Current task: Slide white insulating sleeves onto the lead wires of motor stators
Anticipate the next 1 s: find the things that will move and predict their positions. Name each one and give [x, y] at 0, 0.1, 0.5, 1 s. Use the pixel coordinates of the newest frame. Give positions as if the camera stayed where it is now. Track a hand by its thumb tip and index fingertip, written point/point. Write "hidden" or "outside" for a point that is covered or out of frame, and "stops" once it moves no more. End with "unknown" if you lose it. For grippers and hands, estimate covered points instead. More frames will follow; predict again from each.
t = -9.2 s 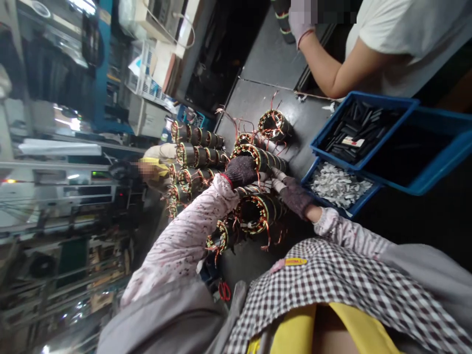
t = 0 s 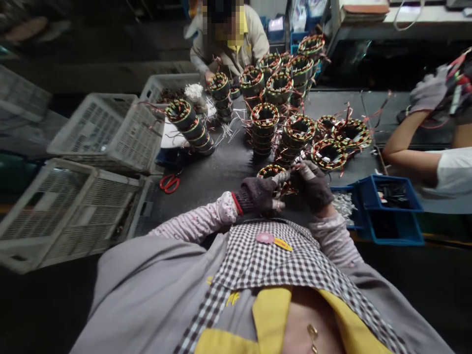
right hand: [299, 161]/[292, 163] [290, 163]/[287, 163] [281, 166]/[278, 166] [277, 172]/[273, 169]

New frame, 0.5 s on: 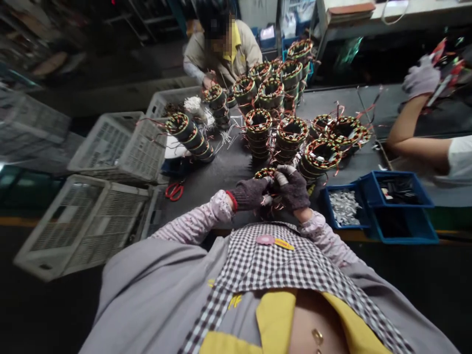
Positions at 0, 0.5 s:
left hand: [270, 199]/[275, 188] [259, 194]/[260, 193]

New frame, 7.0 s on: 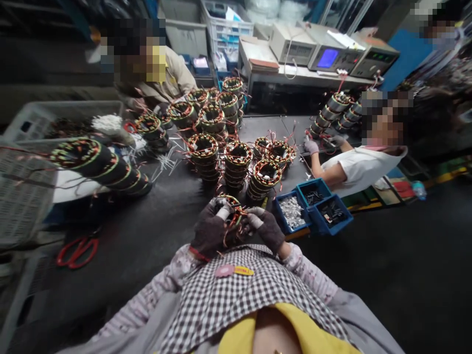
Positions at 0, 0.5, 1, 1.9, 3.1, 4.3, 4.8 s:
left hand: [235, 204]/[229, 207] [234, 202]/[227, 206] [250, 206]/[242, 210] [232, 204]/[225, 207] [228, 204]/[223, 209] [231, 209]/[231, 207] [232, 209]/[233, 210]
right hand: [245, 217]/[243, 217] [246, 219]/[243, 213] [250, 210]/[246, 204] [246, 210]/[241, 213] [249, 212]/[246, 215] [246, 215]/[243, 215] [244, 201]/[244, 203]

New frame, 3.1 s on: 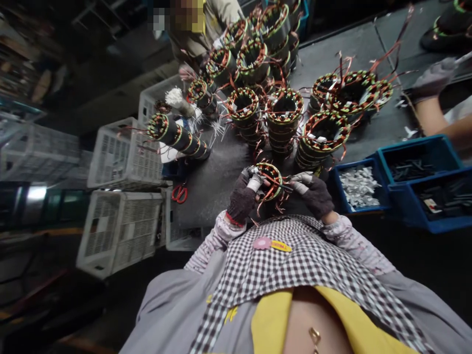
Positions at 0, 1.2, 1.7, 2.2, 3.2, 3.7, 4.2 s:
wound motor stator with lead wires: [268, 184] [266, 183] [265, 185] [266, 184] [265, 183] [266, 183] [258, 187]
small white insulating sleeves: hidden hidden hidden [366, 189] [286, 180] [295, 172] [277, 190]
left hand: [264, 172]/[261, 177] [269, 178]/[269, 175] [270, 177]/[272, 178] [278, 181]/[270, 180] [278, 178]/[271, 178] [274, 174]/[268, 169] [288, 189]/[283, 186]
right hand: [292, 182]/[288, 185] [288, 185]/[285, 184] [286, 169]/[287, 171] [361, 193]/[359, 188] [288, 186]/[284, 182] [291, 178]/[289, 174] [278, 198]/[273, 195]

